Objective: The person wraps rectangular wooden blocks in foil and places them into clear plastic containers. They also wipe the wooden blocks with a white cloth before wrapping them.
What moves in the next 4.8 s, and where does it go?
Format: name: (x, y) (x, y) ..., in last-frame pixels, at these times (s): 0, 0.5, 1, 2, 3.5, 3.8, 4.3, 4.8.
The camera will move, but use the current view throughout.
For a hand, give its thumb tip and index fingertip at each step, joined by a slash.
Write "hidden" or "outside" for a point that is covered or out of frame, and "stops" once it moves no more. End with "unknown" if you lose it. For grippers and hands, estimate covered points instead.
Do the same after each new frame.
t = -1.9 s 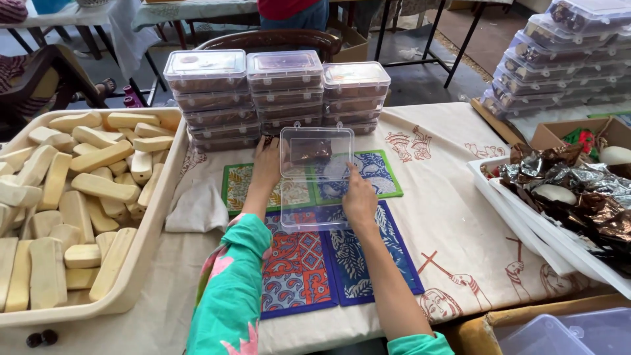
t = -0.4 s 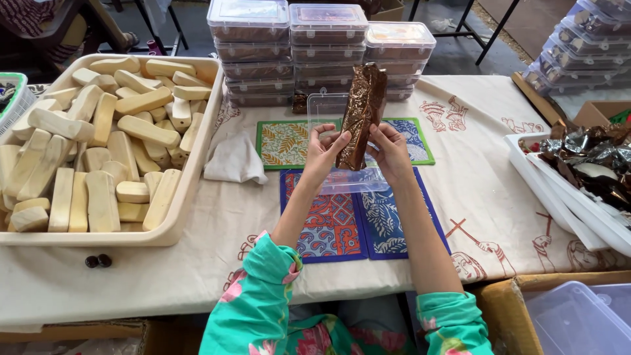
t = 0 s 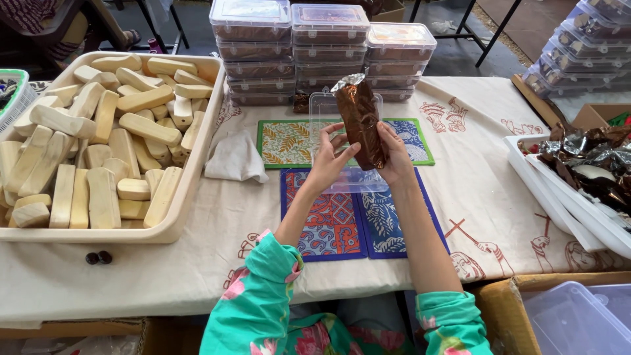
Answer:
copper foil sheet: (361, 122) (351, 142) (347, 150) (349, 154) (345, 174) (350, 177) (350, 175) (348, 168)
left hand: (357, 142)/(341, 125) (337, 131)/(325, 123) (313, 132)/(307, 128) (333, 139)/(322, 136) (329, 155)/(329, 144) (353, 192)/(350, 169) (352, 191)/(347, 166) (353, 184)/(345, 163)
right hand: (382, 124)/(374, 122) (372, 132)/(369, 130) (366, 140)/(365, 137) (362, 145)/(361, 141) (352, 165)/(352, 152) (355, 166)/(354, 152) (370, 174)/(357, 157) (365, 152)/(359, 147)

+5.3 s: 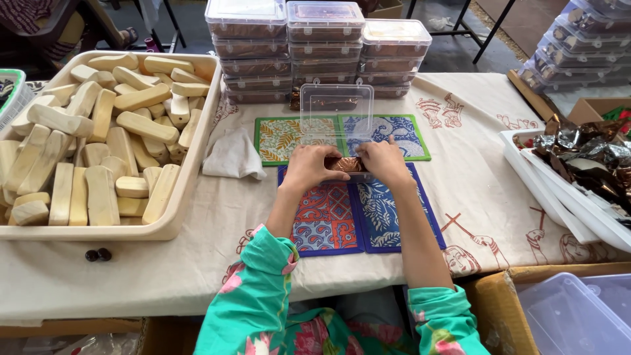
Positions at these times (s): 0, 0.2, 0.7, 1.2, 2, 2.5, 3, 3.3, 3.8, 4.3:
copper foil sheet: (342, 165) (341, 167) (329, 166) (330, 165) (329, 166) (330, 165) (330, 165) (329, 166) (326, 163) (327, 160)
left hand: (348, 180)/(338, 158) (348, 181)/(337, 159) (316, 161)/(313, 159) (306, 164)/(310, 156) (317, 143)/(311, 134) (323, 143)/(313, 129) (316, 132)/(311, 130) (322, 142)/(315, 143) (277, 98)/(278, 97) (319, 104)/(318, 94)
right hand: (362, 155)/(357, 156) (348, 141)/(348, 135) (336, 178)/(340, 156) stops

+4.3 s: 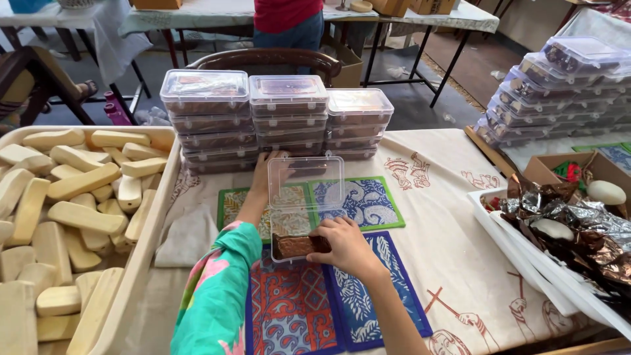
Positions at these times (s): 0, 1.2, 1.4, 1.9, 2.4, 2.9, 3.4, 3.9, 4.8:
copper foil sheet: (300, 246) (296, 242) (306, 247) (306, 247) (306, 247) (313, 237) (314, 238) (313, 239) (310, 242)
copper foil sheet: (301, 170) (245, 178) (278, 200) (286, 196) (292, 195) (302, 195) (310, 214) (302, 209) (307, 221)
left hand: (292, 170)/(291, 160) (253, 185)/(228, 169) (285, 204)/(268, 187) (283, 203)/(281, 189) (290, 205)/(288, 186) (307, 241)/(302, 230) (302, 236)/(297, 228) (301, 237)/(301, 225) (295, 229)/(297, 219)
right hand: (309, 261)/(313, 236) (299, 253)/(308, 225) (305, 220)/(310, 205) (315, 204)/(309, 202) (321, 201)/(321, 202) (335, 192)/(330, 188) (329, 202)/(329, 199) (328, 199)/(324, 199) (322, 205)/(326, 200)

